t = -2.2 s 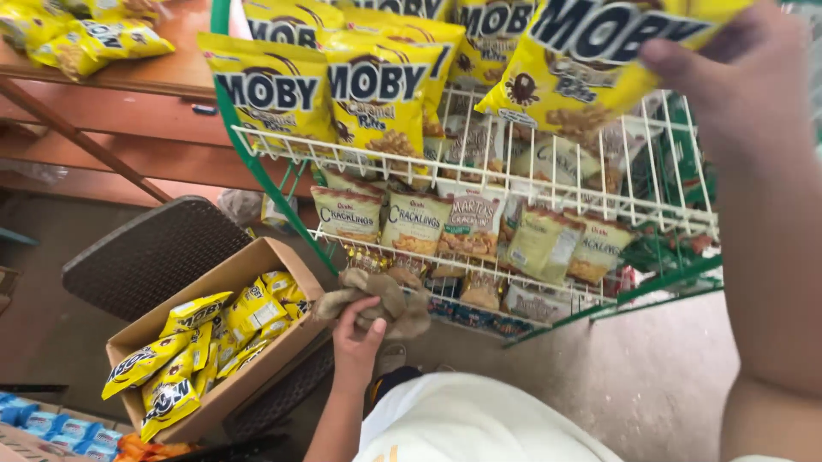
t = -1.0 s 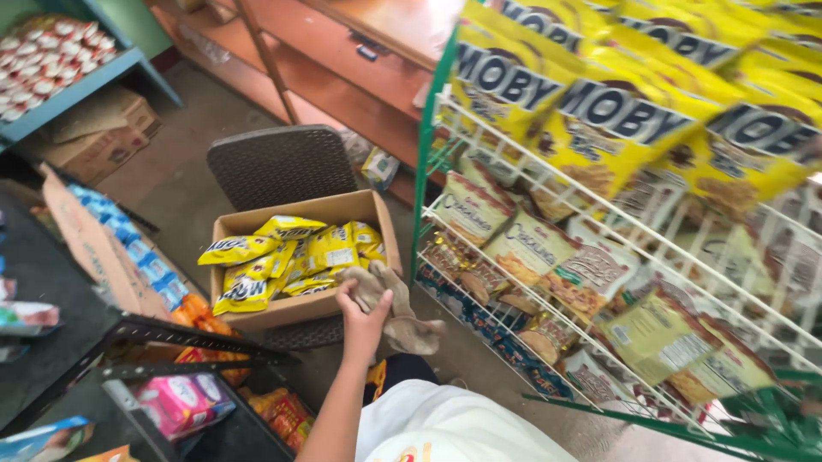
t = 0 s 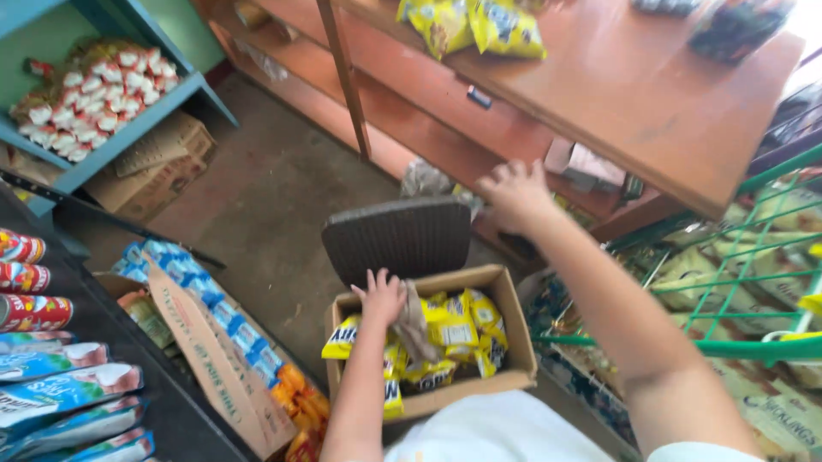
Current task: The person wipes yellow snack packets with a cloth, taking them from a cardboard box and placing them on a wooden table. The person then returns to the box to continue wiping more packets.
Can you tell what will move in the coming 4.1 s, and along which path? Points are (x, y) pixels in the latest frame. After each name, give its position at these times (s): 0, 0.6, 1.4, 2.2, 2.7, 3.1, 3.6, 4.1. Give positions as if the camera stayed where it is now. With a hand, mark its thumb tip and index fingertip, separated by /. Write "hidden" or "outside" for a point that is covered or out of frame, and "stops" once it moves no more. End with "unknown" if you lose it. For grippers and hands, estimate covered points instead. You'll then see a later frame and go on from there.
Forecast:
gray-brown cloth: (411, 321) (352, 300) (299, 268) (206, 288) (247, 263) (274, 246) (236, 222) (224, 201)
open cardboard box of yellow packets: (430, 344) (372, 304) (316, 255) (250, 238) (269, 231) (283, 226) (315, 244) (322, 230)
dark woven plastic chair: (398, 240) (311, 214) (233, 192) (153, 183) (169, 194) (180, 202) (239, 184) (221, 179)
small yellow Moby packet: hidden (406, 205) (406, 205) (406, 205) (429, 199) (382, 148) hidden hidden
left hand: (406, 296)/(398, 287) (335, 281)/(325, 279) (272, 257)/(265, 263) (209, 278)/(199, 282) unknown
right hand: (483, 219)/(485, 190) (496, 185)/(498, 163) (421, 117)/(416, 107) (397, 180)/(386, 178) (390, 182)/(389, 179) (348, 141)/(342, 123) (377, 196)/(373, 185) (389, 224)/(395, 230)

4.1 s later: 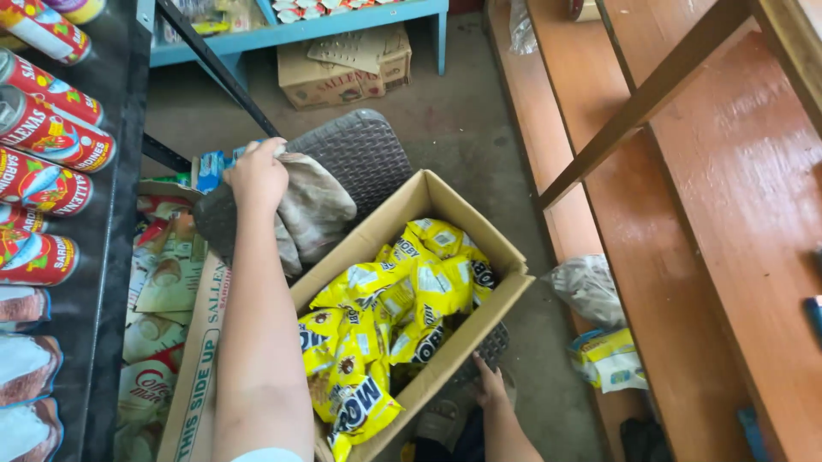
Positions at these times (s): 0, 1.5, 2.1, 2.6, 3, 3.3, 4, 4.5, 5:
gray-brown cloth: (308, 205) (460, 336) (528, 373) (462, 452) (430, 452) outside outside outside outside
open cardboard box of yellow packets: (392, 314) outside outside stops
dark woven plastic chair: (334, 167) (462, 320) (534, 357) (522, 346) stops
bunch of small yellow Moby packets: hidden outside outside outside outside outside outside outside (515, 425)
left hand: (270, 160)/(282, 141) (451, 296)/(473, 289) (517, 328)/(547, 319) outside outside/(421, 424) outside outside (394, 449)/(419, 419) outside
right hand: (477, 350)/(477, 356) outside outside outside outside outside outside outside outside

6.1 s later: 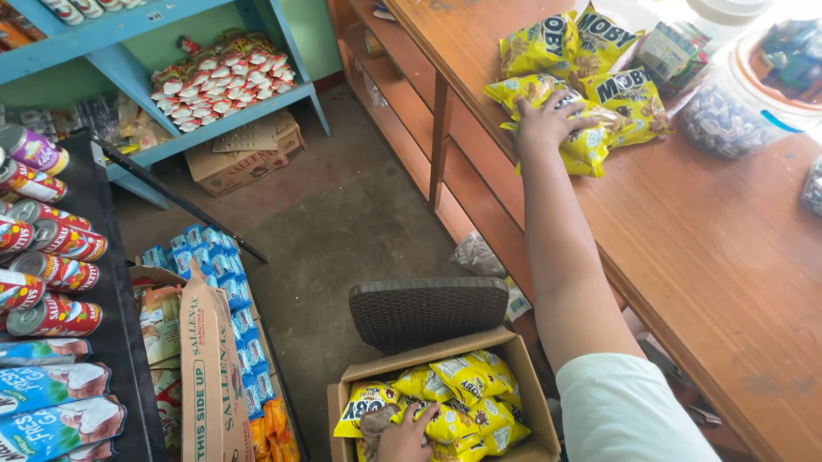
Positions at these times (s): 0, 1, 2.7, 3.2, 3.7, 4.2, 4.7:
gray-brown cloth: (380, 426) outside hidden hidden (362, 444) outside outside
small yellow Moby packet: (581, 144) (496, 418) hidden hidden hidden hidden hidden
small yellow Moby packet: (529, 100) (452, 413) hidden hidden hidden hidden hidden
bunch of small yellow Moby packets: (591, 62) (591, 62) (572, 93) (474, 236) (435, 390) (455, 435) (505, 443)
left hand: (424, 451)/(438, 407) outside/(418, 413) unknown
right hand: (525, 123)/(525, 101) outside/(460, 417) (560, 103)/(556, 95) (516, 269)/(536, 259) (436, 430)/(443, 398) outside outside

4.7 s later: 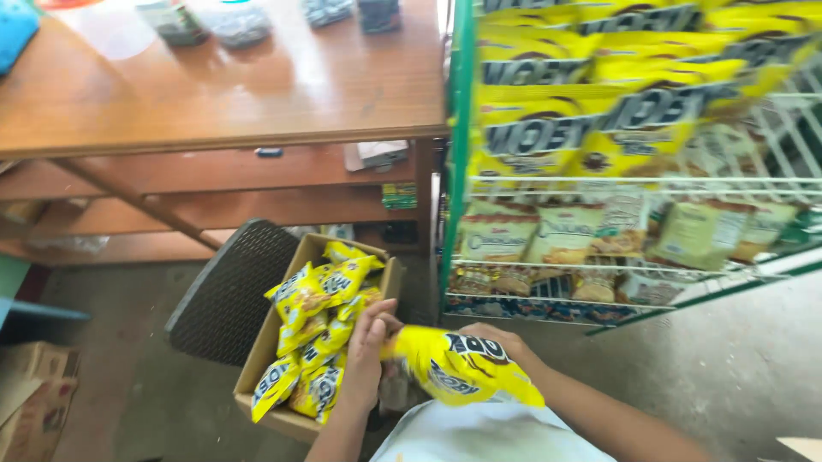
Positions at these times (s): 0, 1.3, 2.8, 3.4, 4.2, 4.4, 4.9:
gray-brown cloth: (396, 382) outside (522, 340) (535, 325) (532, 321) (536, 322) (595, 322)
open cardboard box of yellow packets: (319, 334) (319, 334) (319, 334) (330, 355) (340, 391) (346, 400) (372, 390)
dark woven plastic chair: (231, 293) (231, 293) (231, 293) (265, 281) (265, 368) (258, 359) (407, 327)
small yellow Moby packet: (462, 367) (705, 289) (535, 369) (539, 349) (545, 346) (549, 345) (609, 352)
left hand: (378, 331)/(392, 312) (692, 309)/(674, 251) (428, 390)/(419, 389) (404, 413)/(398, 394) (433, 411)/(444, 406) (441, 412)/(452, 409) (432, 340)/(395, 331)
right hand: (474, 377)/(463, 342) (816, 326)/(811, 304) (534, 345)/(541, 339) (550, 330)/(551, 318) (549, 325)/(550, 312) (552, 327)/(554, 314) (613, 327)/(616, 313)

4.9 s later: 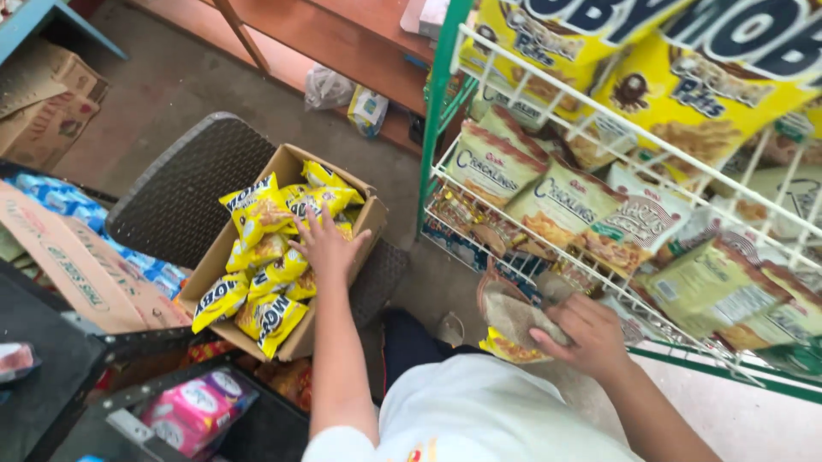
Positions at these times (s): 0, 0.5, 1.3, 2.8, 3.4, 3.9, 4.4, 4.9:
gray-brown cloth: (516, 311) (531, 326) (466, 259) (463, 215) (441, 227) (438, 249) (498, 243) (474, 212)
open cardboard box of yellow packets: (280, 254) (317, 261) (238, 208) stops
small yellow Moby packet: (511, 346) (525, 365) (442, 309) (385, 229) (388, 241) (393, 240) (398, 257) (403, 238)
left hand: (367, 240)/(334, 212) (385, 276)/(395, 248) (406, 282)/(419, 250) (372, 245)/(376, 209) (379, 256)/(381, 223) (386, 255)/(380, 245) (384, 262)/(385, 261) (400, 242)/(400, 234)
right hand: (531, 327)/(545, 315) (549, 342)/(565, 331) (480, 284)/(490, 267) (454, 196)/(457, 188) (434, 214)/(450, 199) (415, 225)/(421, 228) (494, 236)/(512, 230) (458, 192)/(468, 188)

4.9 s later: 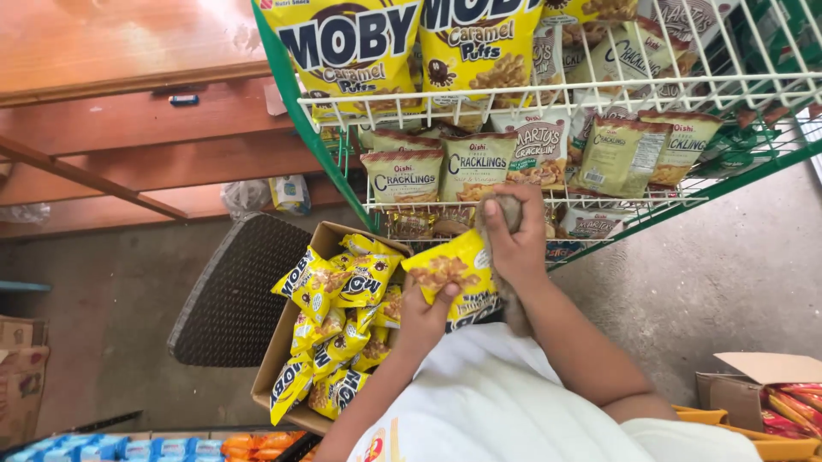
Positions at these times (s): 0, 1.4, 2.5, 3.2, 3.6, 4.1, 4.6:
gray-brown cloth: (503, 225) (455, 284) (467, 300) (502, 242) (467, 300) (483, 263) (464, 283)
small yellow Moby packet: (453, 278) (428, 295) (433, 300) (456, 290) (439, 287) (444, 292) (437, 298)
left hand: (454, 282)/(447, 277) (445, 289)/(438, 271) (452, 297)/(443, 284) (458, 303)/(445, 287) (452, 298)/(440, 281) (454, 302)/(441, 293) (457, 300)/(448, 288)
right hand: (483, 218)/(487, 210) (432, 267)/(437, 257) (430, 299)/(433, 280) (482, 232)/(482, 223) (436, 307)/(436, 286) (462, 253)/(462, 240) (446, 276)/(450, 254)

